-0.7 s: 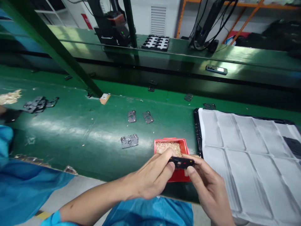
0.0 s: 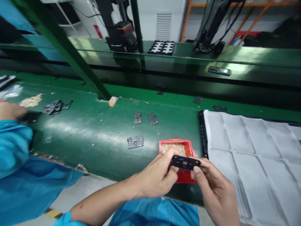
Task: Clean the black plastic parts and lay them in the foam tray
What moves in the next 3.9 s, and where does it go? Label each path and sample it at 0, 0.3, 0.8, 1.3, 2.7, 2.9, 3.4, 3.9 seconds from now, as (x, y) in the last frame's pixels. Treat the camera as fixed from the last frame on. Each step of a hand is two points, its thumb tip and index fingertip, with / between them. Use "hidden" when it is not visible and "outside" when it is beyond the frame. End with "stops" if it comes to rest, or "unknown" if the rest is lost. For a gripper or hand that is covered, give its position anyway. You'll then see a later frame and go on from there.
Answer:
black plastic plate with cutouts: (186, 163) (186, 164) (188, 161) (185, 164) (183, 166) (186, 168) (185, 169) (184, 169)
left hand: (176, 168)/(179, 166) (172, 162)/(181, 162) (183, 163)/(191, 163) (178, 156)/(179, 170) (174, 154)/(173, 174) (176, 158)/(175, 175) (176, 160)/(175, 178) (175, 160)/(174, 178)
right hand: (194, 168)/(189, 162) (202, 168)/(196, 164) (196, 169)/(194, 164) (192, 173)/(189, 166) (191, 170)/(186, 163) (193, 168)/(188, 168) (193, 168)/(186, 167) (194, 170)/(186, 169)

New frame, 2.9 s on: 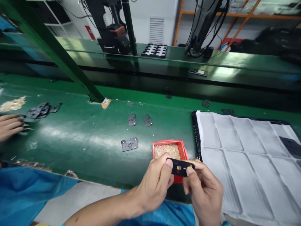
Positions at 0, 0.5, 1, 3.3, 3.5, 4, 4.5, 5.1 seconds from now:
black plastic plate with cutouts: (181, 168) (180, 169) (179, 169) (128, 146) (127, 147) (130, 146) (190, 179) outside
black plastic plate with cutouts: (130, 144) (130, 144) (130, 144) (129, 148) (127, 149) (130, 147) (190, 179) outside
left hand: (171, 158)/(170, 175) (171, 160)/(171, 178) (170, 160)/(170, 179) (121, 150)/(124, 147) (122, 148)/(121, 142) (131, 148)/(125, 145) unknown

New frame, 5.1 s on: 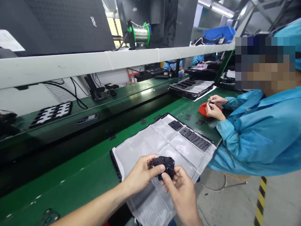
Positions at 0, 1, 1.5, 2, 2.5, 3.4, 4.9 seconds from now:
black plastic plate with cutouts: (163, 167) (157, 149) (158, 148) (158, 149) (157, 149) (169, 116) (173, 122)
black plastic plate with cutouts: (164, 169) (157, 150) (158, 149) (158, 150) (157, 150) (169, 118) (173, 123)
stack of black plastic plates: (175, 125) (175, 125) (176, 125) (176, 124) (176, 125) (187, 111) (193, 123)
left hand: (169, 166)/(163, 168) (160, 151)/(158, 148) (161, 150)/(158, 147) (161, 150)/(158, 148) (160, 149)/(157, 148) (173, 119)/(172, 116) (173, 119)/(171, 117)
right hand: (162, 172)/(166, 175) (170, 123)/(170, 121) (175, 113)/(176, 112) (171, 120)/(171, 118) (169, 123)/(170, 122) (184, 111)/(186, 111) (188, 124)/(193, 126)

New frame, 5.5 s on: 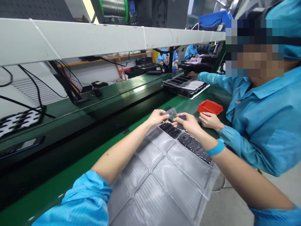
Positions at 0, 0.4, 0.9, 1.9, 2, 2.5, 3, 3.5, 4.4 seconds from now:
black plastic plate with cutouts: (171, 115) (164, 124) (166, 124) (168, 124) (168, 124) (168, 124) (167, 124) (170, 118) (164, 124)
stack of black plastic plates: (181, 119) (173, 130) stops
left hand: (169, 117)/(168, 119) (163, 121)/(161, 121) (166, 127)/(162, 124) (165, 128)/(163, 127) (165, 128)/(163, 126) (166, 127)/(163, 126) (165, 127)/(161, 123) (170, 117)/(167, 119) (160, 121)/(161, 120)
right hand: (174, 117)/(175, 117) (169, 127)/(170, 125) (172, 128)/(173, 125) (171, 127)/(172, 125) (171, 126)/(172, 124) (171, 126)/(172, 124) (171, 120)/(172, 120) (168, 110)/(167, 111) (170, 129)/(170, 127)

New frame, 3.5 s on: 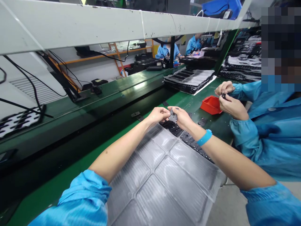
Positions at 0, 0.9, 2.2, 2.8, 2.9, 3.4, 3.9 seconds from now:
black plastic plate with cutouts: (172, 115) (166, 121) (170, 123) (165, 121) stops
left hand: (172, 115)/(169, 116) (162, 119)/(162, 117) (168, 125)/(167, 122) (164, 121)/(164, 121) (161, 122)/(161, 123) (151, 121)/(153, 120) (93, 163)/(96, 160)
right hand: (170, 106)/(169, 108) (172, 126)/(172, 124) (176, 128)/(177, 127) (173, 128)/(175, 127) (172, 127)/(172, 125) (179, 124)/(171, 123) (243, 188)/(245, 190)

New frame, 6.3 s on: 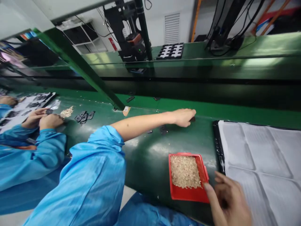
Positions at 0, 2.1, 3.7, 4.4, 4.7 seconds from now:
small black plastic part: (192, 119) (180, 135) stops
flat black plastic part: hidden (142, 99) (146, 142) (146, 142) (162, 136)
left hand: (187, 121)/(192, 118) (142, 103)/(141, 97) (173, 137)/(177, 132) (166, 124)/(167, 122) (163, 140)/(165, 135)

